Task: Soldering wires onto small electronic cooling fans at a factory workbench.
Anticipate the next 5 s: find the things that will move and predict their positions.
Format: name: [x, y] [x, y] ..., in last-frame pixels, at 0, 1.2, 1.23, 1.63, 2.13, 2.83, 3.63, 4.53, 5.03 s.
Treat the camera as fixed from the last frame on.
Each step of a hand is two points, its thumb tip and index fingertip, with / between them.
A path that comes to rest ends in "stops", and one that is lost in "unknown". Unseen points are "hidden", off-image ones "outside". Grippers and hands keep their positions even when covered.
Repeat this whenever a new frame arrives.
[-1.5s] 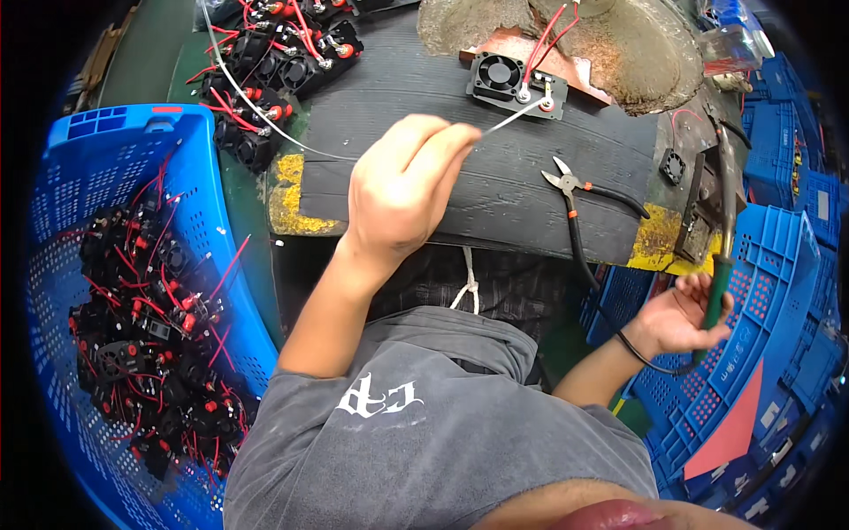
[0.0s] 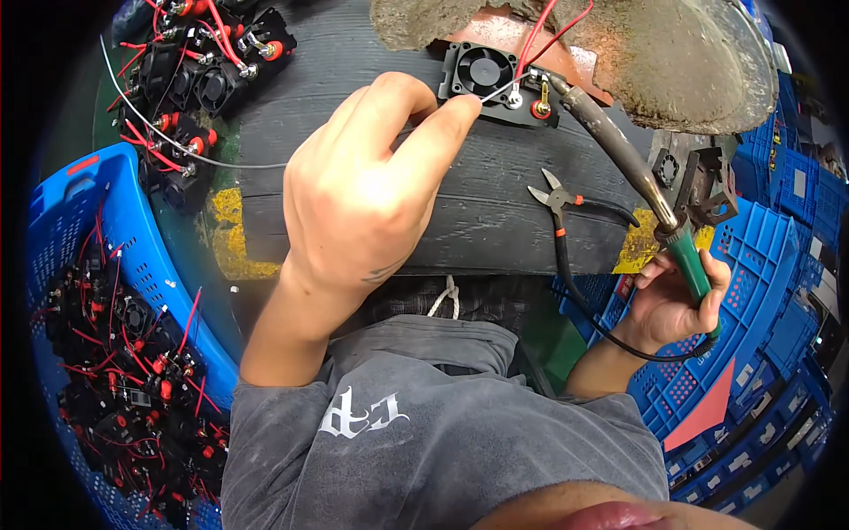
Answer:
green-handled soldering iron: [657, 205] [659, 200] [659, 199] [659, 198] [663, 196] [675, 195] [669, 198] [687, 199] [686, 204]
silver solder wire: [265, 166] [273, 170] [273, 170] [275, 166] [277, 161] [284, 160] [283, 158] [286, 149] [285, 161]
left hand: [429, 130]/[467, 100] [435, 134]/[469, 105] [435, 134]/[469, 105] [438, 128]/[473, 99] [441, 121]/[474, 93] [444, 120]/[475, 95] [445, 113]/[475, 93] [456, 116]/[469, 62] [451, 104]/[437, 64]
right hand: [723, 302]/[705, 249] [727, 285]/[704, 232] [727, 284]/[704, 231] [729, 278]/[705, 228] [737, 282]/[713, 228] [747, 292]/[724, 235] [743, 287]/[719, 229] [750, 295]/[732, 247] [744, 305]/[728, 257]

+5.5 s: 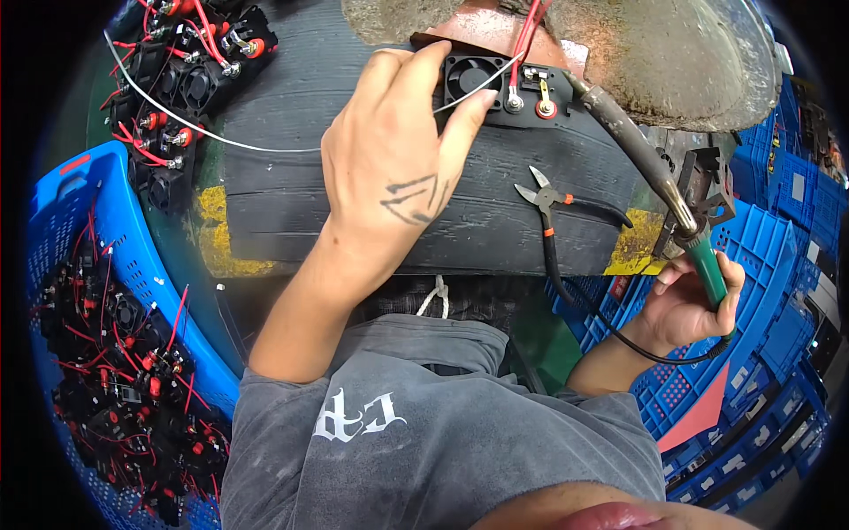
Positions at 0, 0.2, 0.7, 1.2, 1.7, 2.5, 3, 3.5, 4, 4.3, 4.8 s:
silver solder wire: [281, 150] [286, 144] [293, 142] [300, 144] [307, 144] [312, 143] [313, 144] [312, 145] [311, 146] [307, 141] [291, 143]
black cooling fan assembly with red wires: [504, 90] [513, 95] [519, 101] [521, 105] [520, 106] [521, 106] [520, 105] [515, 104] [507, 101] [504, 88] [503, 84]
left hand: [481, 101]/[441, 56] [496, 109]/[456, 58] [501, 137]/[468, 73] [475, 133]/[485, 73] [478, 136]/[488, 73] [479, 137]/[490, 73] [478, 136]/[492, 70] [474, 131]/[493, 63] [461, 122]/[484, 64] [458, 106]/[486, 52] [455, 105]/[473, 45]

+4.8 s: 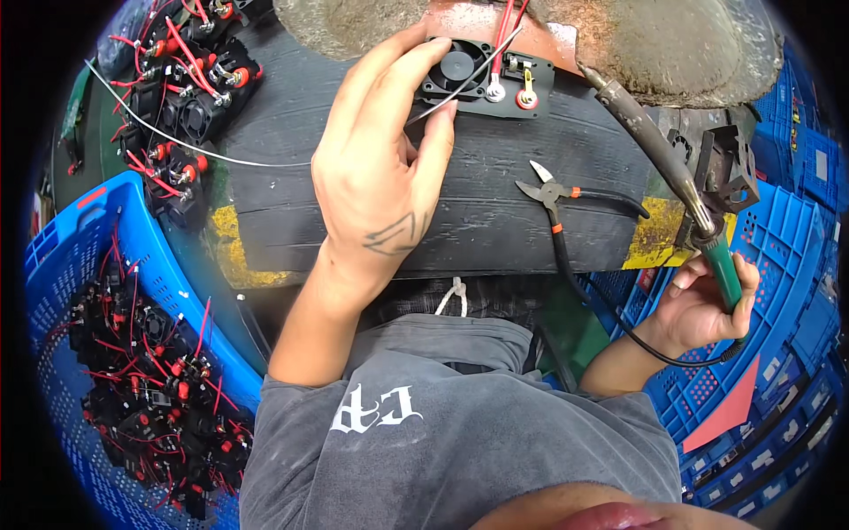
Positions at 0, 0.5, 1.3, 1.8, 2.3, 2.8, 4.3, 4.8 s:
green-handled soldering iron: [694, 204] [685, 206] [665, 199] [662, 201] [663, 203] [664, 197] stops
silver solder wire: [281, 166] [297, 162] [292, 172] [291, 170] [293, 172] [296, 157] [300, 148] [296, 149]
left hand: [441, 106]/[444, 43] [443, 135]/[473, 96] [431, 154]/[469, 115] [434, 153]/[473, 114] [434, 157]/[474, 117] [438, 146]/[475, 103] [457, 124]/[488, 94] [455, 124]/[487, 93]
right hand: [755, 306]/[738, 256] [749, 302]/[729, 247] [740, 288]/[716, 233] [735, 286]/[713, 242] [736, 287]/[715, 243] [740, 283]/[715, 231] [743, 284]/[717, 230] [743, 275]/[716, 221]

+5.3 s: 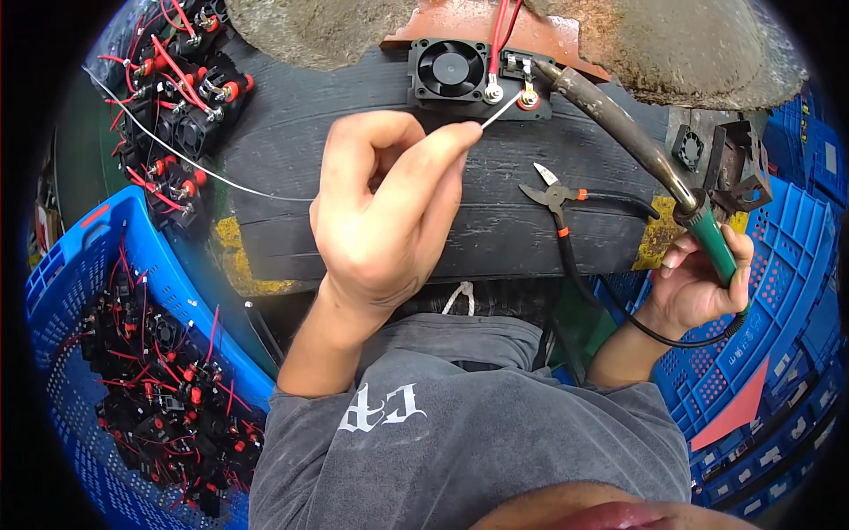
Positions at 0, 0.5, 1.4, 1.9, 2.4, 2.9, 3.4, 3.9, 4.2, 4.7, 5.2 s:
green-handled soldering iron: [678, 189] [692, 201] [720, 320] [708, 277] [710, 306] [719, 318] [721, 302] [708, 321] [718, 342] [714, 285] [710, 276]
silver solder wire: [272, 196] [176, 268] stops
left hand: [442, 157]/[467, 126] [411, 177]/[424, 146] [401, 149]/[399, 120] [393, 146]/[390, 120] [390, 145]/[385, 121] [391, 147]/[387, 123] [386, 148]/[382, 124] [387, 149]/[385, 126] [389, 147]/[386, 124] [387, 152]/[382, 128] [388, 156]/[385, 135]
right hand: [753, 276]/[727, 222] [752, 294]/[737, 243] [720, 373]/[722, 344] [713, 331]/[712, 300] [723, 361]/[720, 331] [722, 373]/[726, 345] [716, 351]/[725, 323] [690, 368]/[698, 354] [707, 397]/[718, 374] [717, 339]/[716, 314] [713, 332]/[710, 309]

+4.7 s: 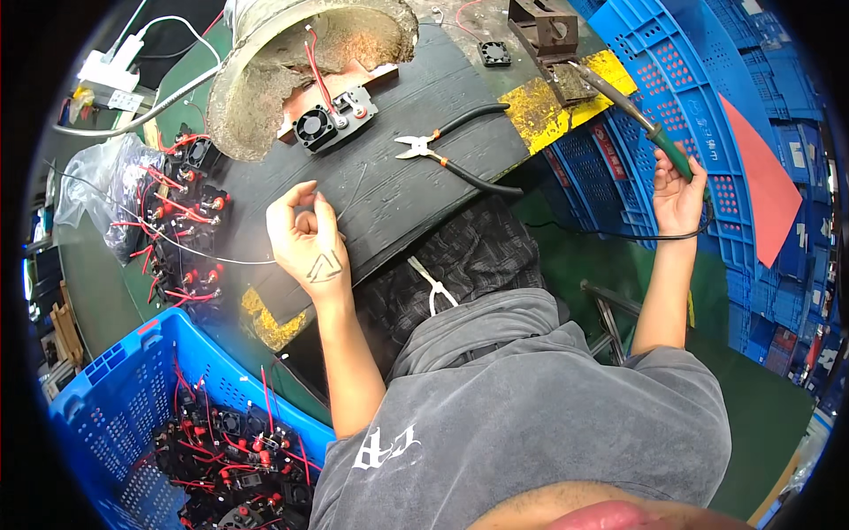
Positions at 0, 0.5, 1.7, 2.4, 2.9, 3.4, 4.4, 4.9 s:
green-handled soldering iron: [646, 125] [638, 123] [579, 111] [525, 75] [516, 75] [522, 78] [514, 72] [515, 72]
black cooling fan assembly with red wires: [334, 121] [334, 121] [334, 121] [335, 122] [345, 126] [314, 176] [174, 196] [186, 182]
left hand: [321, 198]/[309, 185] [322, 198]/[312, 188] [287, 200]/[281, 177] [326, 155]/[304, 112] [336, 163]/[318, 118] [311, 218]/[285, 172] [186, 217]/[156, 213] [180, 206]/[157, 191]
right hand: [690, 159]/[671, 143] [683, 158]/[664, 145] [623, 139]/[602, 143] [584, 126]/[555, 102] [567, 118]/[542, 98] [573, 123]/[548, 100] [568, 115]/[541, 97] [569, 114]/[541, 96]

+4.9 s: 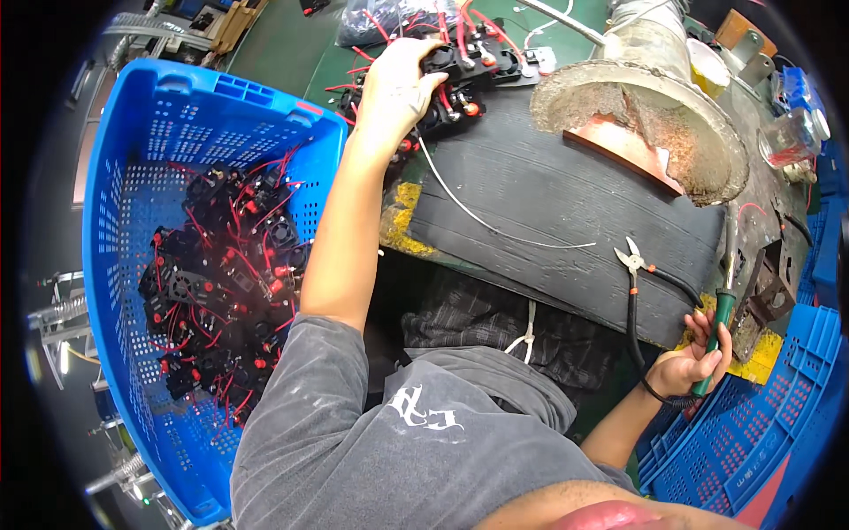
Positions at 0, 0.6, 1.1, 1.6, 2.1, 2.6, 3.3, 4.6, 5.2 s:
black cooling fan assembly with red wires: [191, 288] [191, 288] [192, 289] [182, 296] [159, 250] [384, 224] [635, 220] [619, 178] [621, 173]
left hand: [438, 67]/[435, 36] [344, 143]/[337, 120] [174, 268]/[164, 254] [182, 279]/[172, 273] [152, 245]/[139, 240] [333, 239]/[340, 241] [588, 220]/[604, 217] [586, 189]/[599, 165] [587, 181]/[599, 160]

